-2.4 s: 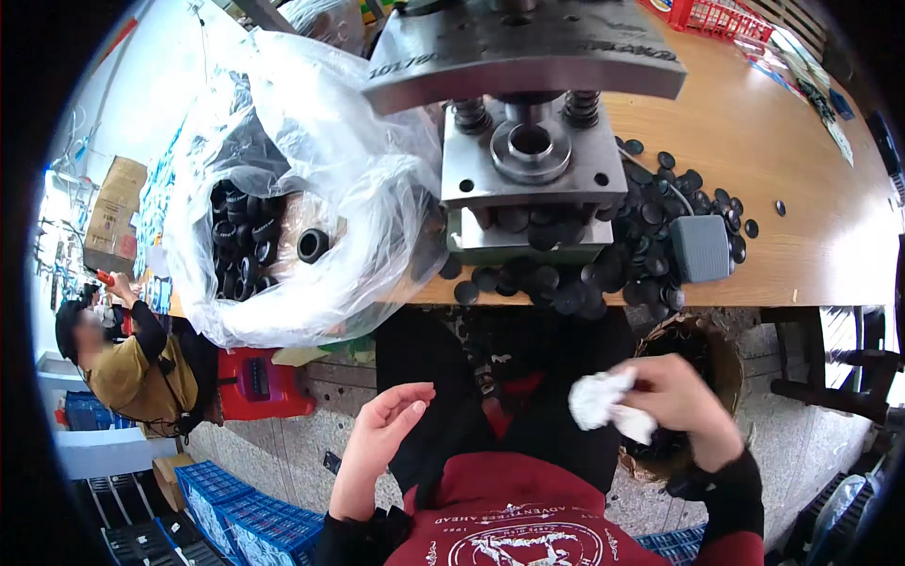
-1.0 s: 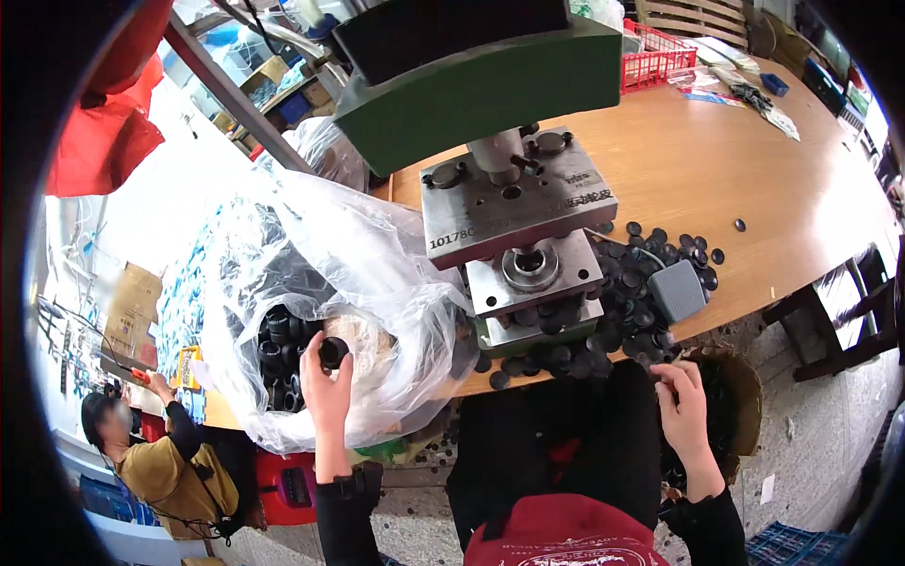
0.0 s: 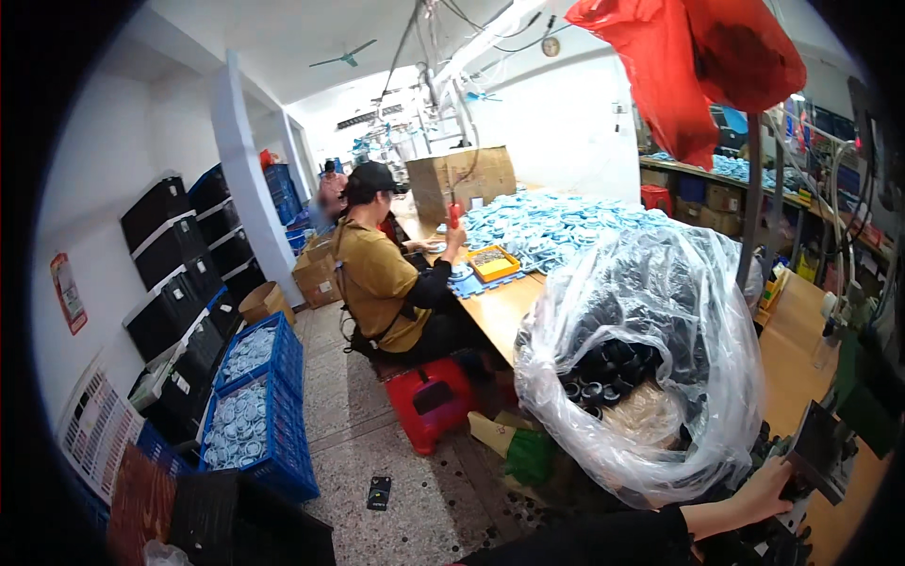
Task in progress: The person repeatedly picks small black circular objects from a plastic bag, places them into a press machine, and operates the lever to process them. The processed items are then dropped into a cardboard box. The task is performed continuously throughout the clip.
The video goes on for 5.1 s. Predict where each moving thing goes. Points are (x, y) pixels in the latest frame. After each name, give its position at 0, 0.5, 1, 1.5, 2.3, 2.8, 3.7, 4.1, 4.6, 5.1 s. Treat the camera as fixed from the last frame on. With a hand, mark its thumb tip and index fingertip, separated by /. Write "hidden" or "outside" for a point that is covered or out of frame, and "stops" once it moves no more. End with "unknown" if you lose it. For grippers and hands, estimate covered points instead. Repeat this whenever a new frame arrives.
black round rubber cap: (742, 462) (788, 489) (786, 490) (786, 490) (786, 490) (786, 490) (780, 495) outside hidden hidden
black round rubber cap: hidden hidden hidden hidden hidden hidden hidden (641, 407) (771, 483) (770, 491)
left hand: (782, 505)/(797, 463) (770, 510)/(784, 469) (636, 466)/(641, 459) (646, 446)/(654, 433) (656, 430)/(661, 424) (752, 502)/(763, 471) (608, 394)/(606, 379) (625, 387)/(632, 392) (763, 503)/(769, 468) (767, 507)/(768, 483)
right hand: outside outside outside outside outside outside (769, 494)/(799, 488) outside outside outside

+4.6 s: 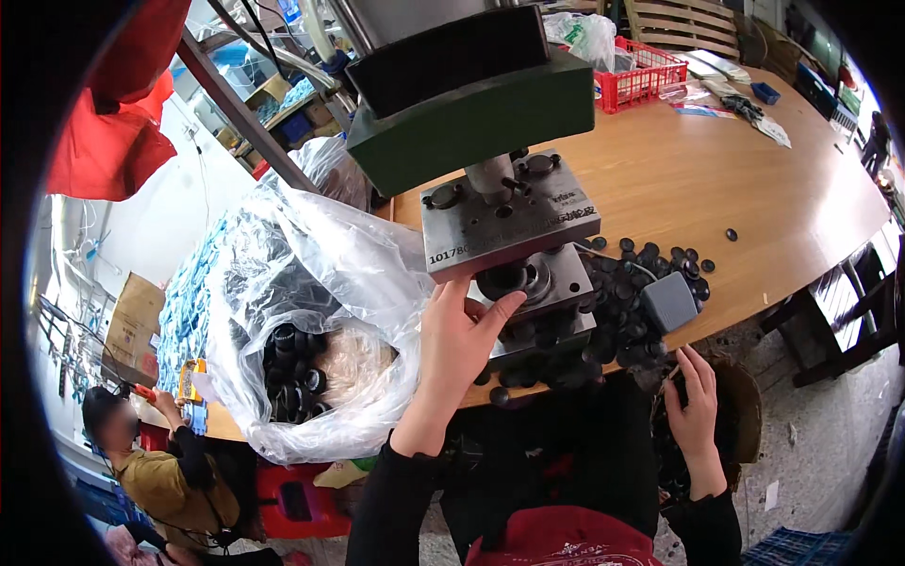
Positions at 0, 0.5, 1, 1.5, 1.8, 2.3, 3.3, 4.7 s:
black round rubber cap: (501, 279) (517, 280) (519, 283) (519, 283) (519, 283) (625, 333) hidden hidden
black round rubber cap: hidden hidden hidden (318, 379) (315, 364) (499, 291) (526, 276) (541, 288)
left hand: (523, 298)/(488, 266) (538, 290)/(510, 272) (494, 340)/(458, 315) (320, 394)/(313, 366) (325, 381)/(307, 352) (509, 311)/(486, 270) (540, 288)/(516, 259) (328, 373)/(310, 363)
right hand: (671, 385)/(683, 352) (674, 353)/(678, 327) (659, 311)/(673, 287) (646, 327)/(657, 297) (527, 293)/(559, 252) (610, 355)/(640, 310) (663, 322)/(666, 293) (639, 316)/(648, 287)

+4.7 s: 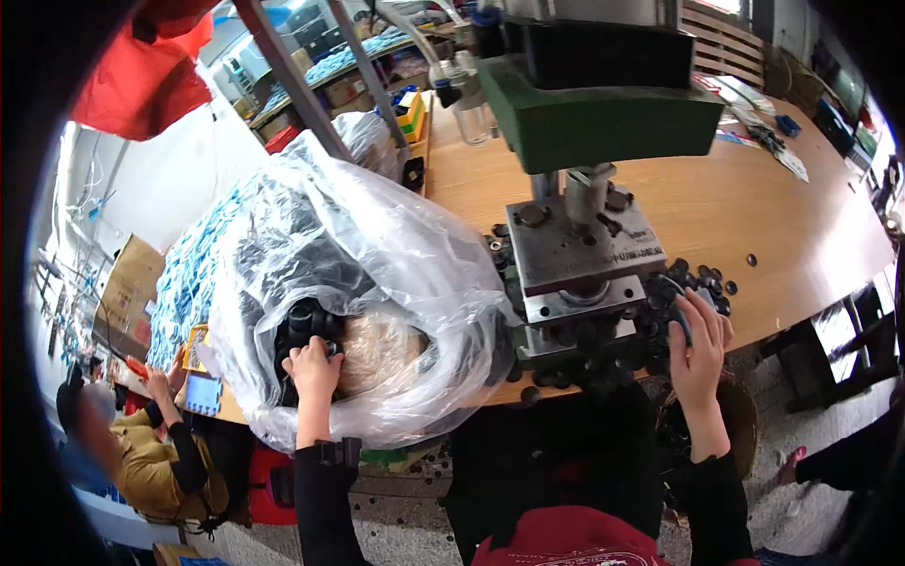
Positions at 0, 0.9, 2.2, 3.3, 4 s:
black round rubber cap: (583, 290) (718, 409) hidden hidden hidden
black round rubber cap: (330, 350) (556, 280) (595, 283) hidden hidden
black round rubber cap: hidden hidden (309, 375) (572, 281) (574, 273)
left hand: (341, 358)/(322, 346) (581, 301)/(562, 265) (314, 374)/(290, 375) (586, 296)/(566, 265) (592, 293)/(567, 258)
right hand: (673, 327)/(685, 300) (706, 414)/(734, 391) (691, 330)/(702, 303) (718, 424)/(742, 402) (685, 332)/(697, 306)

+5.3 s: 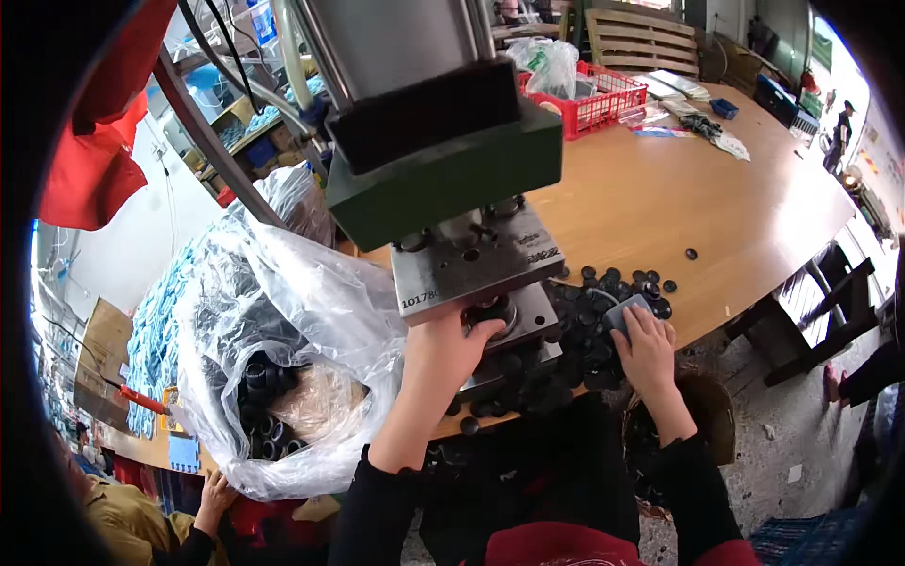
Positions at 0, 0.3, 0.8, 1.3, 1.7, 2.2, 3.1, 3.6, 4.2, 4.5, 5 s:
black round rubber cap: (486, 310) (483, 314) (489, 312) (495, 317) (495, 317) (586, 353) hidden hidden hidden hidden hidden
black round rubber cap: hidden hidden hidden (280, 433) (272, 415) (325, 386) (472, 306) (491, 316) (491, 316) (491, 316) (494, 306)
left hand: (494, 325)/(474, 299) (507, 326)/(479, 303) (500, 337)/(464, 296) (295, 430)/(277, 427) (264, 416)/(253, 402) (376, 417)/(360, 374) (486, 313)/(455, 277) (471, 378)/(430, 336) (308, 443)/(288, 439) (305, 437)/(294, 422) (314, 432)/(298, 416)
right hand: (618, 334)/(631, 310) (615, 340)/(627, 313) (615, 335)/(628, 308) (623, 345)/(634, 317) (528, 347)/(549, 301) (570, 371)/(602, 330) (658, 392)/(682, 368) (620, 332)/(633, 305) (630, 345)/(634, 319) (599, 341)/(600, 313) (482, 314)/(503, 282)

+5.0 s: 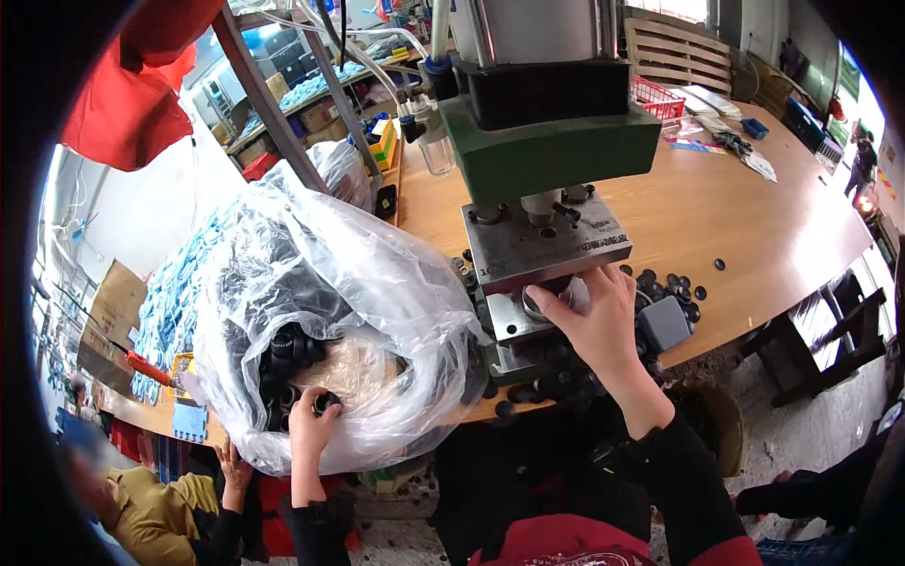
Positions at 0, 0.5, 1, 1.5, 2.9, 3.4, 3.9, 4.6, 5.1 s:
black round rubber cap: (549, 290) (683, 395) hidden hidden hidden hidden hidden hidden hidden
black round rubber cap: (325, 405) (501, 334) (533, 299) (538, 298) hidden hidden hidden hidden hidden
black round rubber cap: hidden hidden hidden hidden hidden (464, 326) (501, 318) (450, 341) (403, 361)
left hand: (336, 409)/(320, 391) (505, 362)/(487, 314) (546, 317)/(524, 284) (557, 303)/(536, 277) (320, 387)/(311, 386) (435, 417)/(398, 366) (483, 417)/(450, 365) (528, 420)/(484, 374) (425, 465)/(348, 473)
right hand: (537, 296)/(559, 267) (671, 400)/(692, 378) (682, 407)/(700, 385) (692, 358)/(705, 332) unknown

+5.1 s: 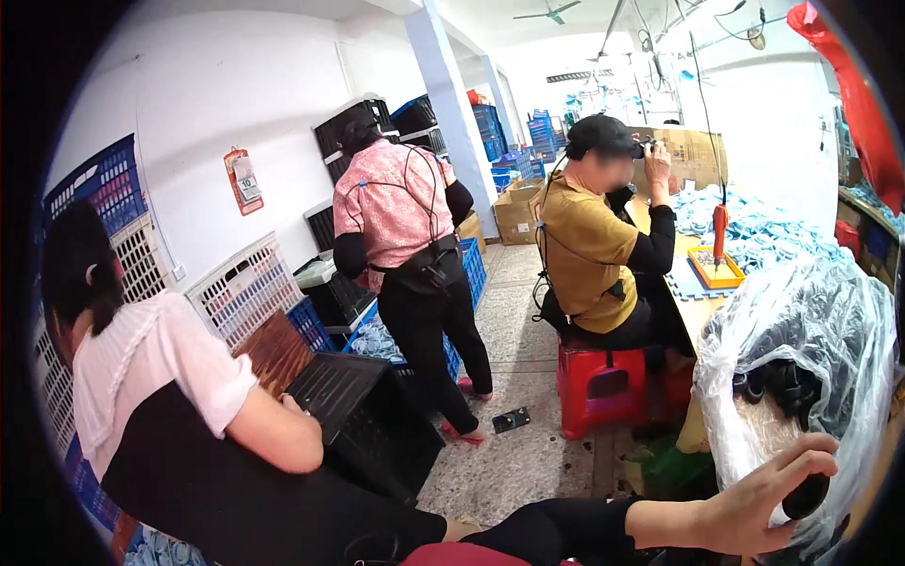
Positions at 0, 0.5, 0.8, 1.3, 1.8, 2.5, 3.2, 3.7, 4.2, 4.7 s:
black round rubber cap: (803, 492) (804, 484) (821, 473) (795, 476) (775, 477) hidden hidden hidden hidden hidden
black round rubber cap: hidden hidden hidden hidden hidden hidden hidden hidden (790, 383) (784, 405)
left hand: (802, 533)/(829, 489) (805, 519)/(817, 521) (803, 535)/(811, 531) (791, 468)/(797, 460) (752, 511)/(801, 448) unknown
right hand: (750, 564)/(779, 555) outside/(770, 561) outside outside outside outside unknown

